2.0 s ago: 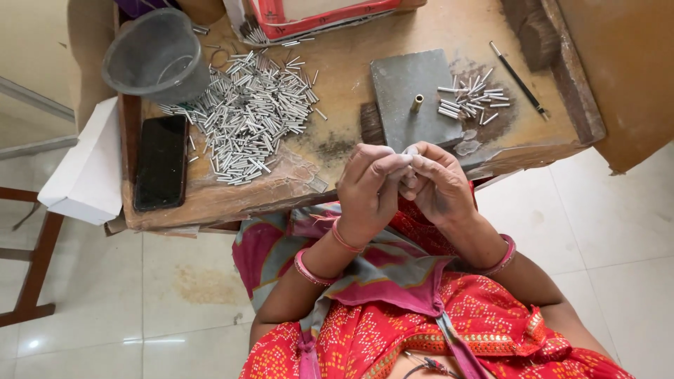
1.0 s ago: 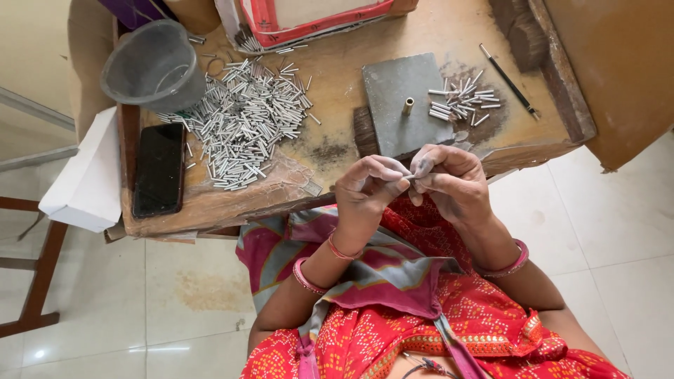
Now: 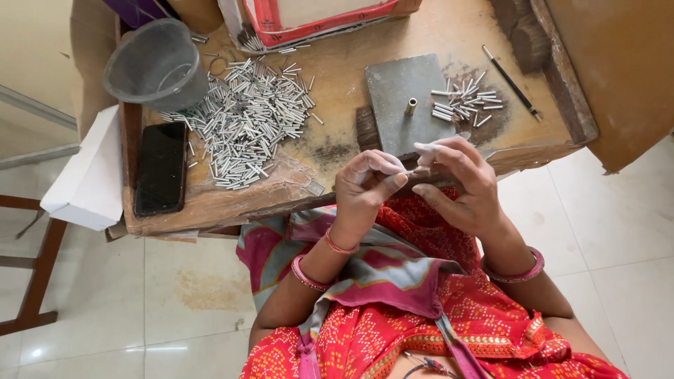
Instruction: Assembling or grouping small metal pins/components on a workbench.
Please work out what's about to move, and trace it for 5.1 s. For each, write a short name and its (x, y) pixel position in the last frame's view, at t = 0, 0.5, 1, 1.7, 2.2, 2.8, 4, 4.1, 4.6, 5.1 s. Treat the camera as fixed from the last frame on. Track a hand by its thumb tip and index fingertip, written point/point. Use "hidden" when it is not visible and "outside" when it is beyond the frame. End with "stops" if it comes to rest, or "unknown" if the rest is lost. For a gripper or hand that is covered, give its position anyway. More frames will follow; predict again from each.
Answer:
small silver metal pin: (410, 172) (415, 176) (414, 176) (414, 173) (412, 135) (386, 146) hidden hidden hidden hidden
left hand: (403, 178)/(394, 174) (405, 175)/(402, 176) (411, 180)/(403, 176) (412, 175)/(399, 176) (406, 152)/(387, 127) (356, 121)/(354, 87) (358, 143)/(355, 136) (358, 145)/(355, 139) (380, 169)/(384, 164) (387, 165)/(383, 170)
right hand: (417, 183)/(422, 151) (423, 177)/(427, 169) (422, 175)/(431, 168) (415, 177)/(421, 167) (421, 134)/(426, 134) (390, 154)/(388, 147) (366, 145)/(366, 132) (369, 137)/(371, 126) (396, 166)/(388, 164) (398, 171)/(399, 161)

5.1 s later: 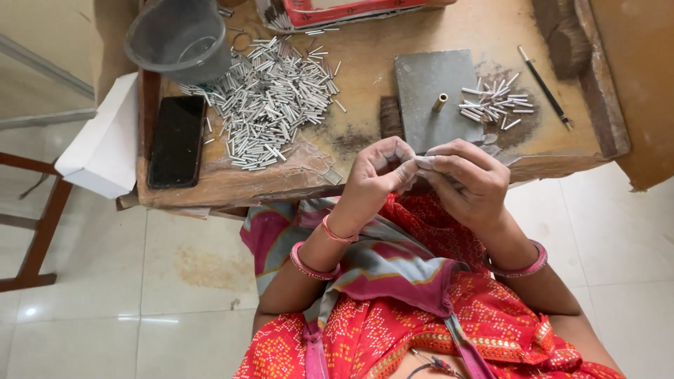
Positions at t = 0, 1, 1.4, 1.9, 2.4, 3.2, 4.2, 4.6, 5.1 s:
small silver metal pin: hidden hidden hidden hidden (421, 173) (433, 169) (427, 172) (429, 172) (404, 160)
left hand: (412, 162)/(408, 166) (371, 205)/(382, 197) (412, 168)/(414, 160) (413, 182)/(419, 166) (419, 179)/(413, 174) (422, 180)/(412, 177) (425, 178)/(417, 175) (426, 179)/(416, 174) (401, 163)/(391, 163)
right hand: (424, 168)/(428, 159) (425, 164)/(434, 160) (431, 164)/(424, 164) (429, 178)/(421, 169) (447, 180)/(445, 177) (437, 178)/(439, 173) (438, 177)/(440, 166) (441, 175)/(445, 166) (427, 167)/(434, 162)

